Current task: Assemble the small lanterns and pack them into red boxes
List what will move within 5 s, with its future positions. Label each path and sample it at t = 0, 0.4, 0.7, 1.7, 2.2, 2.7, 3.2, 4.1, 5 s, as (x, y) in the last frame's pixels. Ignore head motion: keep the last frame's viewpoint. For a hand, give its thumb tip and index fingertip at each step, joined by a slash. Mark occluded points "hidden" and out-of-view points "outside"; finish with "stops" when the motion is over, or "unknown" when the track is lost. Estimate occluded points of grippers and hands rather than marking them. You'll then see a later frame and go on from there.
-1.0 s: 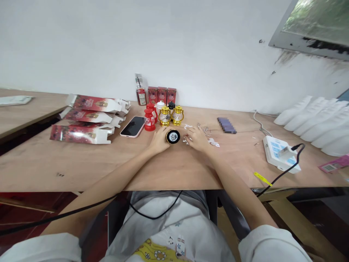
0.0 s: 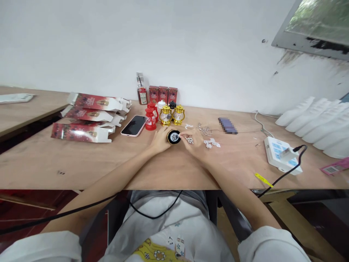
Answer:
bronze lantern with black base: (173, 137) (173, 137) (173, 137) (173, 140) (171, 138) (172, 137) (172, 132) (167, 125) (169, 128)
left hand: (173, 141)/(176, 132) (174, 141)/(177, 133) (174, 141)/(177, 133) (172, 142)/(176, 133) (170, 139)/(174, 131) (169, 139)/(174, 130) (176, 138)/(172, 127) (169, 133)/(167, 123) (172, 134)/(167, 123)
right hand: (181, 135)/(181, 135) (176, 139)/(175, 139) (176, 139)/(174, 139) (173, 141)/(177, 132) (188, 132)/(187, 128) (194, 134)/(191, 129) (191, 133)/(189, 130) (199, 143)/(198, 134) (201, 143)/(196, 137)

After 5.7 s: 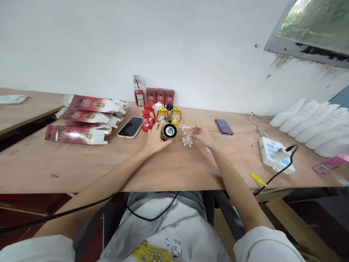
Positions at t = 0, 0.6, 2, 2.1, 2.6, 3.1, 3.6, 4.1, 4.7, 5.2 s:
bronze lantern with black base: (168, 132) (171, 138) (172, 141) (171, 140) (171, 141) (171, 141) (171, 138) (169, 134) (169, 132) (169, 131)
white battery cover: (190, 132) (177, 136) (176, 143) (175, 140) (174, 142) (174, 143) hidden hidden hidden hidden
left hand: (170, 139)/(169, 125) (172, 146)/(175, 132) (172, 147)/(175, 135) (171, 147)/(174, 135) (171, 147)/(174, 135) (171, 146)/(174, 133) (166, 143)/(174, 128) (164, 134)/(173, 124) (171, 137)/(179, 130) (164, 133)/(166, 117)
right hand: (187, 136)/(189, 131) (178, 135)/(178, 135) (176, 139)/(175, 142) (175, 140)/(174, 138) (174, 141)/(177, 137) (173, 142)/(172, 137) (175, 142)/(172, 140) (173, 140)/(176, 137) (174, 138)/(177, 139) (174, 137)/(176, 139)

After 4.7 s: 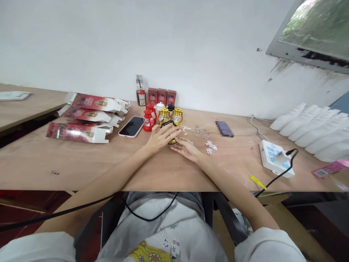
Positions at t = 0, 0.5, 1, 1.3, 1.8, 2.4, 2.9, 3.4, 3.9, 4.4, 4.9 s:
left hand: (172, 137)/(180, 131) (165, 133)/(167, 117) (165, 135)/(165, 116) (165, 136)/(165, 116) (166, 133)/(166, 117) (165, 134)/(174, 122) (167, 139)/(175, 129) (166, 140)/(174, 133) (167, 140)/(172, 130) stops
right hand: (175, 139)/(178, 139) (176, 137)/(177, 139) (176, 136)/(177, 139) (176, 137)/(178, 139) (177, 137)/(179, 140) (176, 137)/(179, 140) (176, 137)/(178, 139) (178, 139)/(178, 141) (185, 137)/(184, 134) (187, 137)/(186, 136) (190, 137)/(188, 133)

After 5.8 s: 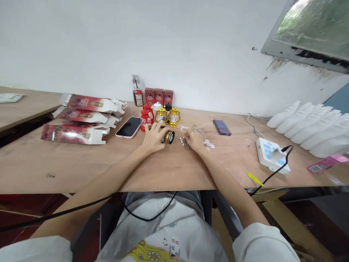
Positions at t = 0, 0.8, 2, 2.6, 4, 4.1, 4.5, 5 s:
right hand: (186, 137)/(185, 135) (186, 136)/(185, 136) (186, 136)/(183, 134) (178, 135)/(175, 136) (174, 139)/(172, 143) (174, 140)/(172, 143) (171, 140)/(171, 139) (172, 140)/(172, 140)

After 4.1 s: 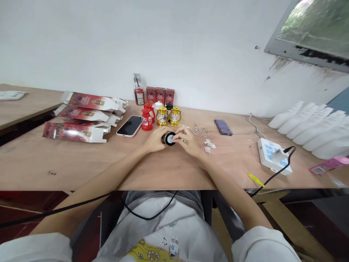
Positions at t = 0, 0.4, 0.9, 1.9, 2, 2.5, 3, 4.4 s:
left hand: (171, 142)/(175, 134) (169, 141)/(173, 133) (168, 141)/(173, 133) (167, 141)/(172, 133) (167, 141)/(172, 133) (167, 141)/(172, 132) (167, 140)/(172, 131) (170, 136)/(169, 127)
right hand: (174, 139)/(172, 142) (171, 139)/(172, 138) (172, 139)/(173, 139) (171, 140)/(173, 139) (171, 140)/(173, 139) (172, 139)/(173, 138) (173, 137)/(174, 137) (203, 125)/(201, 126)

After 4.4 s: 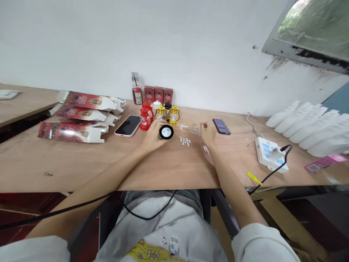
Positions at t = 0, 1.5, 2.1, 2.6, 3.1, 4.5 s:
bronze lantern with black base: (165, 132) (160, 125) (161, 125) (161, 126) (164, 128) (167, 131)
thin metal hanging ring: (201, 127) (201, 129) (197, 127) (195, 126) (182, 128) (182, 133)
left hand: (169, 136)/(168, 127) (153, 121)/(149, 122) (154, 121)/(149, 122) (156, 123)/(150, 123) (159, 127)/(152, 122) (162, 131)/(161, 121)
right hand: (202, 124)/(199, 125) (205, 125)/(204, 126) (199, 125)/(200, 126) (199, 120)/(199, 123) (184, 128)/(184, 130) (182, 130)/(183, 133)

